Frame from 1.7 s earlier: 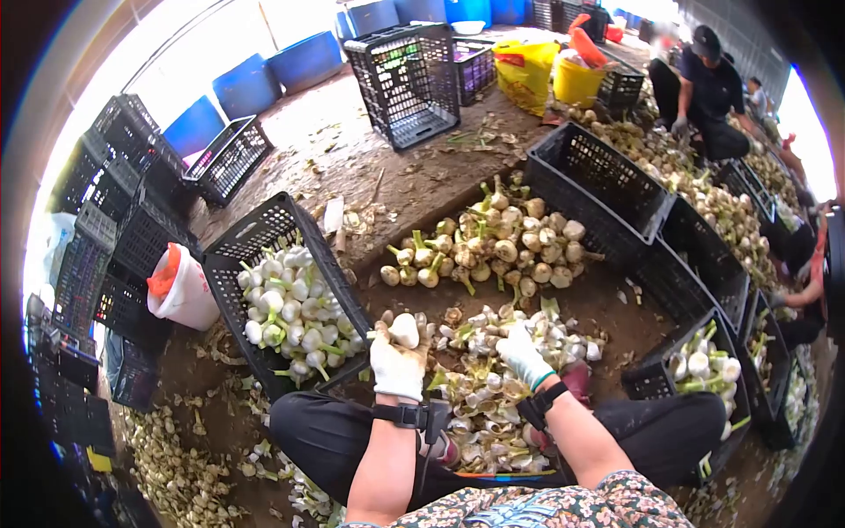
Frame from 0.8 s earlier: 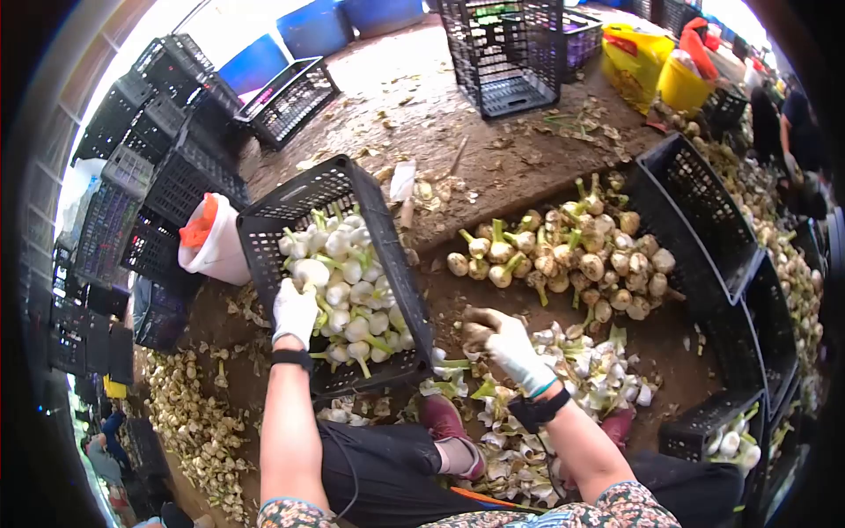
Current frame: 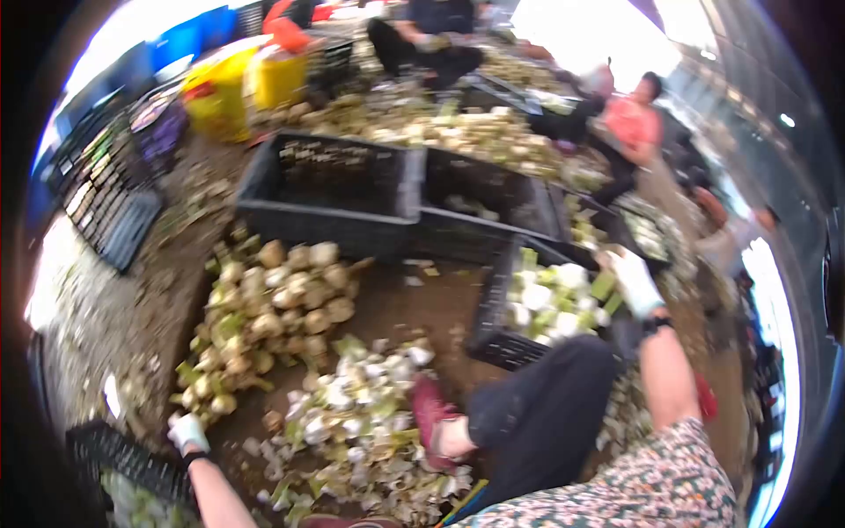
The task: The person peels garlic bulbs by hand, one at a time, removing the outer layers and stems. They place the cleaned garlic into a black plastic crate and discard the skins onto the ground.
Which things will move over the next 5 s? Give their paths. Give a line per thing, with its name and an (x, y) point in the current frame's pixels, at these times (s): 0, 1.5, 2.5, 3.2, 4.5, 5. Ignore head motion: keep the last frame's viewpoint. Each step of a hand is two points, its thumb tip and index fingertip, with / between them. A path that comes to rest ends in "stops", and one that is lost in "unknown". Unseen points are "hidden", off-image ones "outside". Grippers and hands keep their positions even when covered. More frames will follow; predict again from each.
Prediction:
garlic bulb with green stem: hidden (342, 527) outside (326, 526) hidden hidden
garlic bulb with green stem: hidden hidden hidden hidden (262, 372) (288, 506)
small knife: hidden (369, 504) hidden hidden hidden (304, 500)
left hand: (194, 411)/(185, 403) (371, 521)/(329, 527) outside outside/(296, 515) (251, 463)/(244, 450) (320, 500)/(262, 492)
right hand: (603, 258)/(600, 251) (358, 518)/(332, 505) (360, 404)/(349, 399) (346, 506)/(338, 492) (265, 384)/(255, 351) (289, 508)/(270, 486)

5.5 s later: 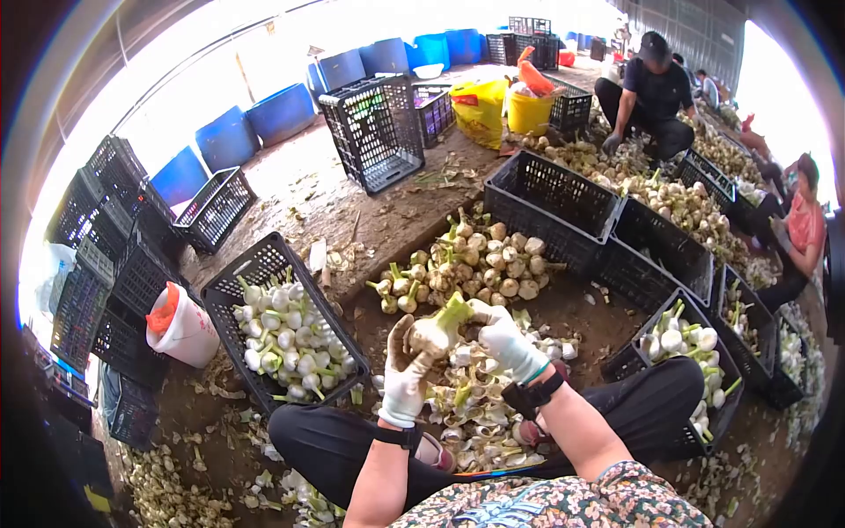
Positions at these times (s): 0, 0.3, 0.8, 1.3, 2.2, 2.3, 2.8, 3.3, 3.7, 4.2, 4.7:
garlic bulb with green stem: (432, 335) (426, 340) (420, 346) (426, 358) (440, 334) (442, 334) (470, 334) (559, 320) hidden hidden hidden
garlic bulb with green stem: hidden hidden hidden hidden hidden hidden hidden hidden hidden (551, 265) (519, 282)
left hand: (432, 352)/(410, 317) (435, 348)/(411, 316) (433, 359)/(406, 317) (444, 373)/(424, 324) (454, 336)/(433, 322) (457, 337)/(436, 323) (454, 326)/(453, 314) (506, 312)/(502, 293) (478, 312)/(470, 303) (491, 306)/(482, 302) (529, 293)/(507, 277)
right hand: (475, 337)/(450, 311) (445, 335)/(440, 320) (482, 307)/(475, 303) (447, 350)/(444, 339) (468, 337)/(464, 327) (469, 337)/(467, 328) (505, 322)/(507, 313) (575, 308)/(566, 303) (692, 280)/(694, 277) (550, 260)/(550, 259) (540, 271)/(534, 270)

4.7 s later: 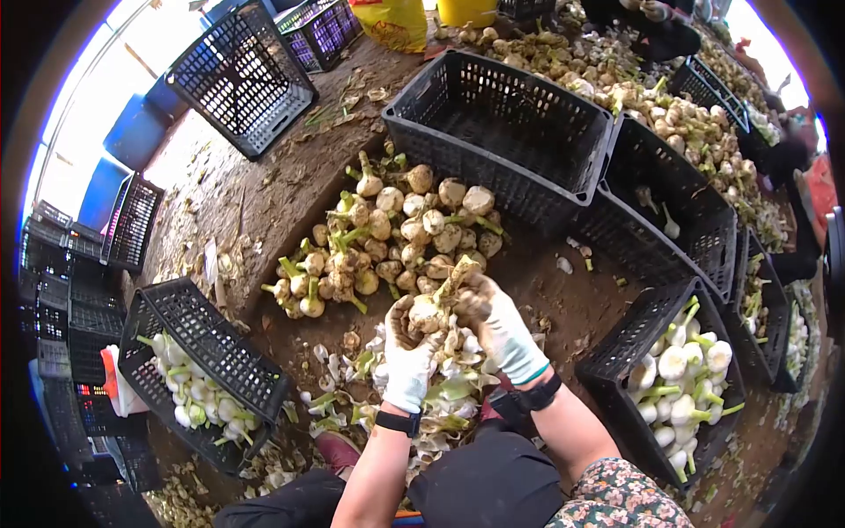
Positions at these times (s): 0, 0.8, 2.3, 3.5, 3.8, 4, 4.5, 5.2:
garlic bulb with green stem: (429, 312) (341, 358) outside (191, 521) (181, 469) (468, 366) hidden hidden
left hand: (445, 333)/(412, 297) (328, 368)/(317, 332) outside (186, 526)/(177, 510) (190, 465)/(185, 430) (196, 434)/(201, 405) (315, 345)/(319, 331) (396, 333)/(352, 293)
right hand: (463, 292)/(458, 279) (380, 338)/(358, 335) outside (191, 393)/(184, 387) (170, 504)/(160, 484) (456, 387)/(464, 361) (502, 233)/(517, 226) (392, 321)/(389, 295)

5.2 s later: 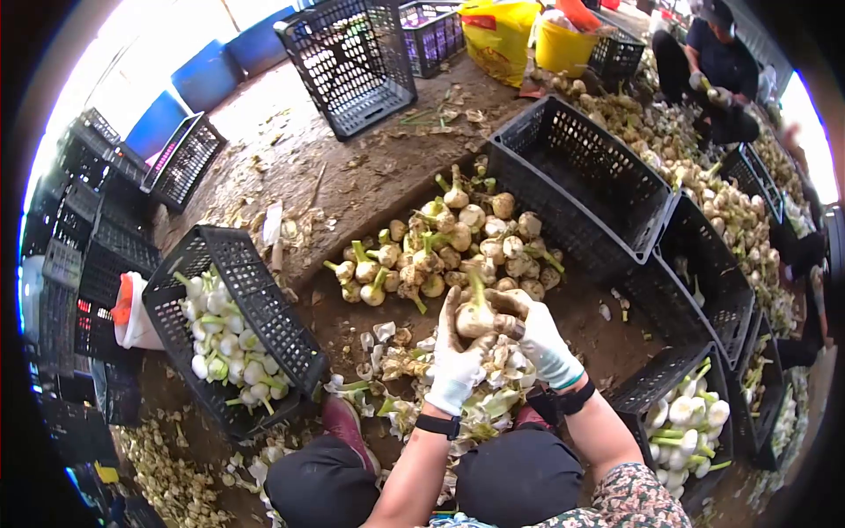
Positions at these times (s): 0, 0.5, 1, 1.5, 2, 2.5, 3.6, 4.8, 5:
garlic bulb with green stem: (475, 317) (341, 390) (235, 500) (226, 524) (233, 505) (372, 389) (494, 357) (726, 425) hidden
left hand: (490, 333)/(457, 290) (368, 413)/(294, 376) (255, 482)/(213, 457) (240, 513)/(203, 491) (264, 525)/(194, 475) (408, 404)/(354, 346) (456, 338)/(479, 338) (469, 339)/(463, 321) (491, 342)/(480, 327)
right hand: (491, 322)/(487, 299) (367, 376)/(357, 352) outside/(243, 523) outside (328, 439)/(309, 394) (401, 385)/(396, 373) (539, 340)/(537, 323) (717, 397)/(714, 386) (622, 308)/(625, 294)

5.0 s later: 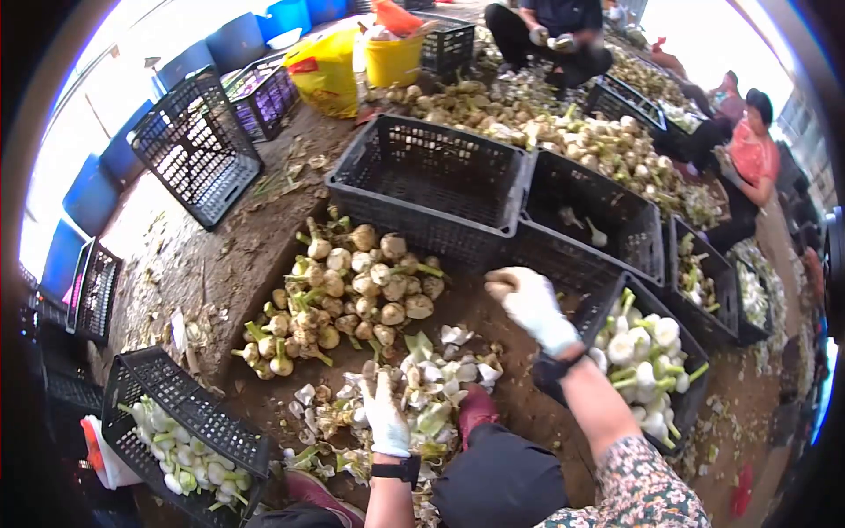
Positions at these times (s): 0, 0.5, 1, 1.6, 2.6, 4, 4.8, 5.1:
garlic bulb with green stem: hidden (362, 355) (358, 378) (354, 385) (366, 394) (328, 395) hidden hidden
left hand: (380, 373)/(369, 362) (344, 369)/(358, 353) (380, 387)/(341, 364) (358, 383)/(348, 364) (385, 402)/(353, 363) (303, 402)/(310, 385) (364, 390)/(342, 372) (390, 391)/(347, 368)
right hand: (494, 290)/(495, 275) (369, 364)/(363, 353) (351, 381)/(346, 367) (375, 379)/(362, 370) (383, 384)/(380, 372) (423, 383)/(420, 377) (373, 394)/(369, 368) (364, 376)/(366, 366)

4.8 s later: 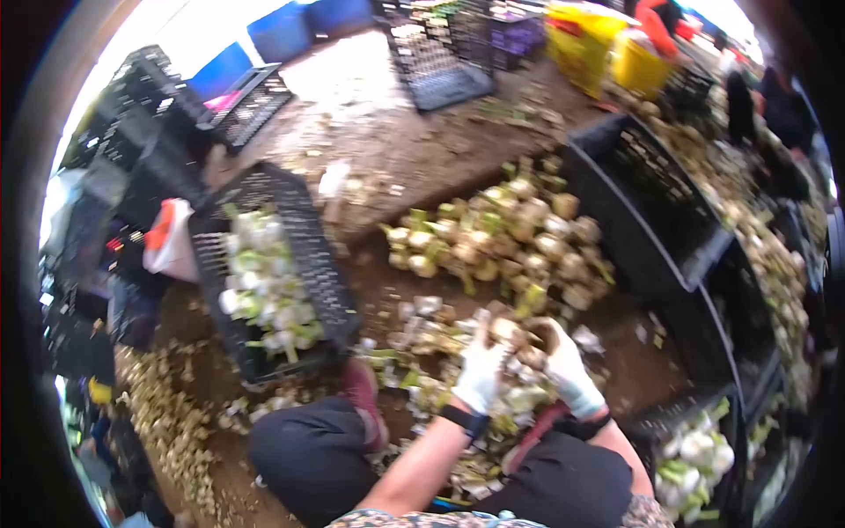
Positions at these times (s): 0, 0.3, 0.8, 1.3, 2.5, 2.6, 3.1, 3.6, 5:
garlic bulb with green stem: (507, 331) (519, 331) (525, 333) (521, 332) (513, 335) (510, 331) (510, 330) (506, 329) hidden
garlic bulb with green stem: (577, 296) (577, 296) (577, 296) (577, 296) (577, 296) (577, 296) (577, 296) (577, 296) (539, 338)
left hand: (515, 337)/(501, 308) (536, 353)/(511, 309) (518, 329)/(516, 309) (536, 350)/(521, 308) (502, 325)/(506, 307) (491, 321)/(500, 298) (526, 332)/(507, 314) (481, 317)/(492, 298) (555, 353)/(539, 316)
right hand: (524, 346)/(533, 321) (527, 325)/(529, 318) (549, 336)/(547, 316) (573, 324)/(567, 317) (558, 334)/(565, 323) (566, 334)/(572, 324) (535, 342)/(537, 328) (565, 336)/(567, 326) (568, 347)/(568, 329)

